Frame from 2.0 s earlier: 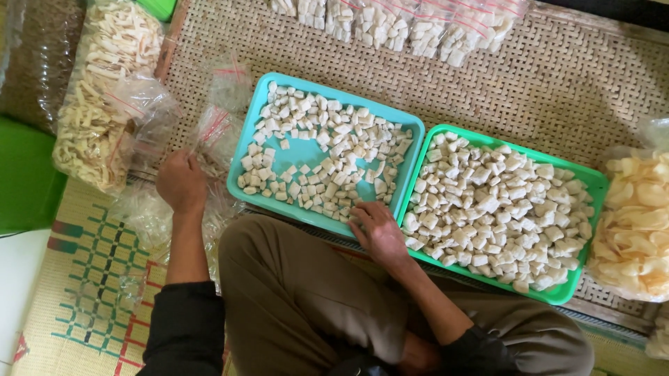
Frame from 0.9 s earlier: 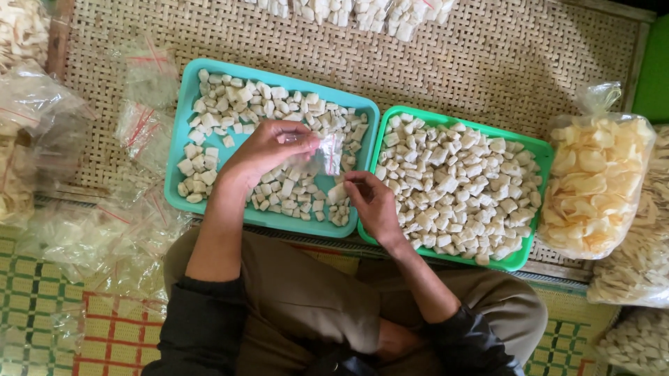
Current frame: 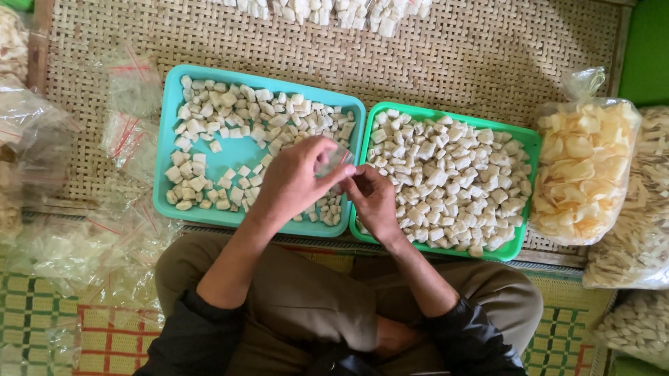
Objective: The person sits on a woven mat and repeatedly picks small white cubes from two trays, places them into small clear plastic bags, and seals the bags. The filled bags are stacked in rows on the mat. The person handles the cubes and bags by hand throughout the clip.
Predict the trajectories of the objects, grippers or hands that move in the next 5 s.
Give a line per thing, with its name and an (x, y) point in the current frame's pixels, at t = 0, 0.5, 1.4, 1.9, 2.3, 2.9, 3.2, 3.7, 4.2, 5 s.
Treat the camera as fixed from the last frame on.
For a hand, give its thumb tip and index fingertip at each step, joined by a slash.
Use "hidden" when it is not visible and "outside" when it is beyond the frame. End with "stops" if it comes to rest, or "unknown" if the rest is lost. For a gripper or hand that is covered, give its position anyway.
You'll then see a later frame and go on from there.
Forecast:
small clear zip bag with red seal: (334, 165) (334, 170) (342, 163) (317, 152) (315, 148) (330, 162) (340, 172) (335, 179) (350, 179) (349, 179)
small white cube: (319, 192) (319, 192) (319, 192) (319, 192) (319, 194) (342, 183) (342, 176) (332, 176) (331, 179) (330, 183)
left hand: (349, 169)/(334, 154) (336, 171)/(335, 172) (333, 159)/(345, 139) (304, 140)/(304, 139) (299, 138)/(300, 134) (317, 151)/(316, 153) (335, 172)/(335, 170) (343, 174)/(338, 172) (357, 189)/(360, 165) (334, 161)/(346, 166)
right hand: (340, 177)/(343, 177) (340, 178)/(345, 179) (342, 175)/(345, 175) (331, 180)/(334, 177) (323, 194)/(321, 190) (349, 194)/(346, 175) (346, 188)/(347, 177) (338, 195)/(342, 178) (332, 211)/(330, 207) (342, 191)/(341, 176)

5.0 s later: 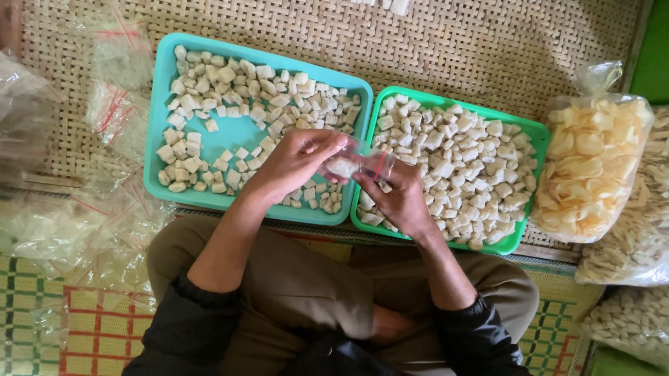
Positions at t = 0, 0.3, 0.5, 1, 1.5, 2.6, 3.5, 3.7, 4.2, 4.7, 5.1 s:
small clear zip bag with red seal: (361, 164) (360, 161) (351, 148) (289, 89) (312, 105) (349, 129) (352, 140) (354, 145) (341, 167) (333, 173) (334, 180)
small white cube: (341, 167) (340, 163) (329, 148) (267, 98) (288, 111) (335, 139) (342, 150) (344, 153) (333, 178) (323, 179) (327, 186)
small white cube: hidden hidden hidden hidden (343, 167) (362, 138) (362, 137) (364, 139) (346, 163) hidden hidden
left hand: (347, 144)/(358, 149) (353, 140)/(363, 151) (330, 121)/(344, 132) (245, 66)/(274, 72) (278, 77)/(302, 85) (334, 110)/(340, 117) (345, 119)/(358, 125) (352, 127)/(359, 123) (350, 148)/(354, 149) (351, 147)/(353, 148) (353, 155)/(358, 157)
right hand: (352, 176)/(352, 160) (360, 169)/(358, 161) (354, 184)/(354, 168) (289, 178)/(289, 156) (348, 156)/(348, 153) (374, 148)/(368, 131) (379, 158)/(371, 147) (386, 156)/(376, 147) (352, 175)/(349, 159) (345, 176)/(336, 171) (357, 179)/(340, 176)

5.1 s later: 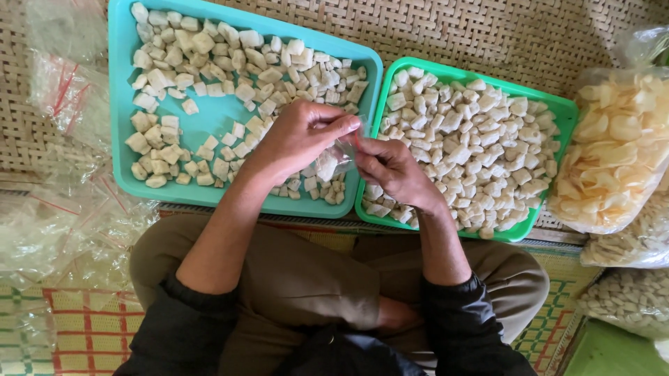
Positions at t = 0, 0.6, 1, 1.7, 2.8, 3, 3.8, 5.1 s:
small clear zip bag with red seal: (334, 158) (330, 154) (354, 127) (335, 155) (252, 82) (250, 85) (326, 135) (337, 158)
small white cube: (326, 165) (312, 164) (348, 144) (331, 167) (250, 113) (249, 113) (310, 148) (328, 168)
small white cube: hidden hidden (350, 117) (316, 152) hidden hidden hidden hidden
small white cube: hidden hidden hidden hidden hidden hidden (374, 120) (350, 147)
left hand: (356, 129)/(361, 131) (349, 128)/(350, 129) (339, 146)/(344, 137) (342, 137)/(347, 136) (228, 61)/(269, 42) (226, 59)/(267, 43) (321, 97)/(350, 105) (361, 118)/(364, 130)
right hand: (360, 156)/(341, 153) (336, 165)/(324, 144) (367, 137)/(360, 127) (344, 165)/(332, 147) (287, 94)/(290, 87) (281, 115)/(283, 98) (370, 136)/(386, 113) (350, 156)/(356, 140)

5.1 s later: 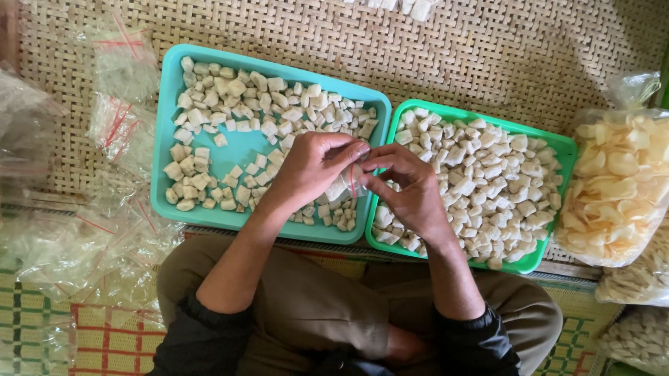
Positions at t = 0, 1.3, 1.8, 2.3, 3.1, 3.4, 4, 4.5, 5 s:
small clear zip bag with red seal: (343, 182) (352, 196) (353, 205) (333, 136) (327, 133) (330, 138) (345, 157) (353, 177) (354, 182)
small white cube: (334, 190) (343, 202) (340, 211) (329, 160) (321, 156) (323, 159) (334, 175) (346, 189) (341, 192)
small white cube: hidden hidden hidden (333, 138) (324, 133) (328, 138) (343, 158) hidden hidden
small white cube: (354, 172) (362, 197) (360, 207) (308, 149) (299, 140) (302, 144) (316, 161) hidden hidden
small white cube: hidden hidden hidden hidden hidden hidden (405, 142) (367, 157) hidden
left hand: (365, 147)/(367, 157) (379, 176)/(386, 174) (381, 188)/(385, 185) (288, 84)/(363, 108) (300, 100)/(341, 90) (312, 104)/(347, 96) (336, 130)/(357, 141) (360, 151)/(375, 170) (373, 149)/(367, 172)
right hand: (355, 180)/(360, 166) (370, 204)/(383, 193) (375, 206)/(382, 200) (341, 195)/(342, 183) (296, 191)/(286, 184) (287, 199)/(287, 202) (408, 155)/(425, 141) (367, 163)/(377, 158) (379, 167)/(367, 160)

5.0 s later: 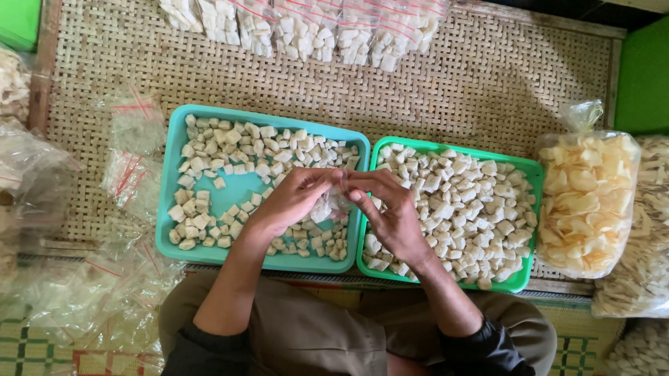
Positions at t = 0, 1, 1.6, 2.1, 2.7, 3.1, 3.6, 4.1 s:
small clear zip bag with red seal: (330, 203) (331, 182) (300, 156) (307, 163) (327, 191) (329, 195) (332, 198) (332, 207)
small white cube: (320, 212) (318, 202) (296, 176) (303, 182) (320, 203) (320, 207) (323, 211) (328, 221)
small white cube: hidden hidden hidden (329, 184) (345, 171) (343, 180) (340, 188) hidden
left hand: (344, 173)/(342, 194) (331, 184)/(341, 182) (270, 124)/(312, 137) (293, 134)/(326, 148) (322, 163)/(346, 171) (338, 169)/(352, 171) (346, 175)/(359, 167) (347, 184)/(359, 199)
right hand: (351, 188)/(340, 183) (360, 186)/(358, 173) (317, 191)/(316, 177) (326, 191)/(332, 182) (346, 176)/(357, 170) (341, 200)/(351, 183) (348, 193)/(346, 184) (356, 195)/(344, 188)

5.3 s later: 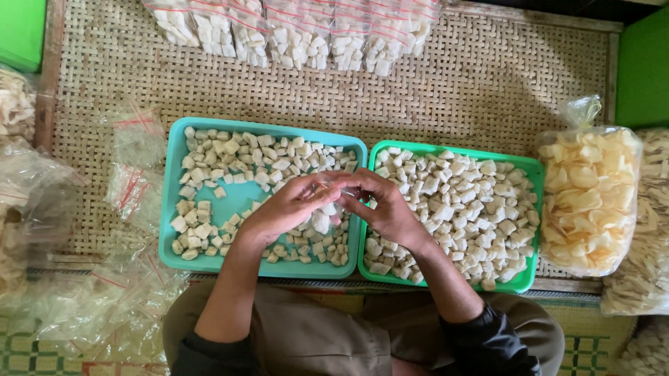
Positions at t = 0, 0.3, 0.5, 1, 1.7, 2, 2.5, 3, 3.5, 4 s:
small clear zip bag with red seal: (325, 208) (300, 183) (306, 184) (314, 194) (327, 207) (331, 210) (337, 206) (335, 213) (337, 211) (335, 205)
small white cube: (320, 221) (301, 198) (303, 200) (312, 208) hidden hidden hidden hidden hidden (333, 220)
small white cube: hidden hidden hidden (362, 177) (343, 197) hidden hidden hidden hidden hidden
left hand: (340, 192)/(354, 186) (311, 171)/(323, 151) (312, 164)/(327, 155) (302, 161)/(337, 161) (323, 173)/(354, 163) (330, 178)/(362, 167) (336, 180)/(359, 167) (341, 188)/(350, 165) (350, 209)/(359, 204) (342, 178)/(360, 203)
right hand: (335, 201)/(327, 183) (345, 199)/(345, 186) (353, 200)/(345, 194) (360, 187)/(361, 171) (347, 204)/(345, 196) (342, 206)/(338, 197) (335, 223)/(337, 198) (348, 210)/(345, 199) (358, 211)/(353, 201) (362, 195)/(350, 186)

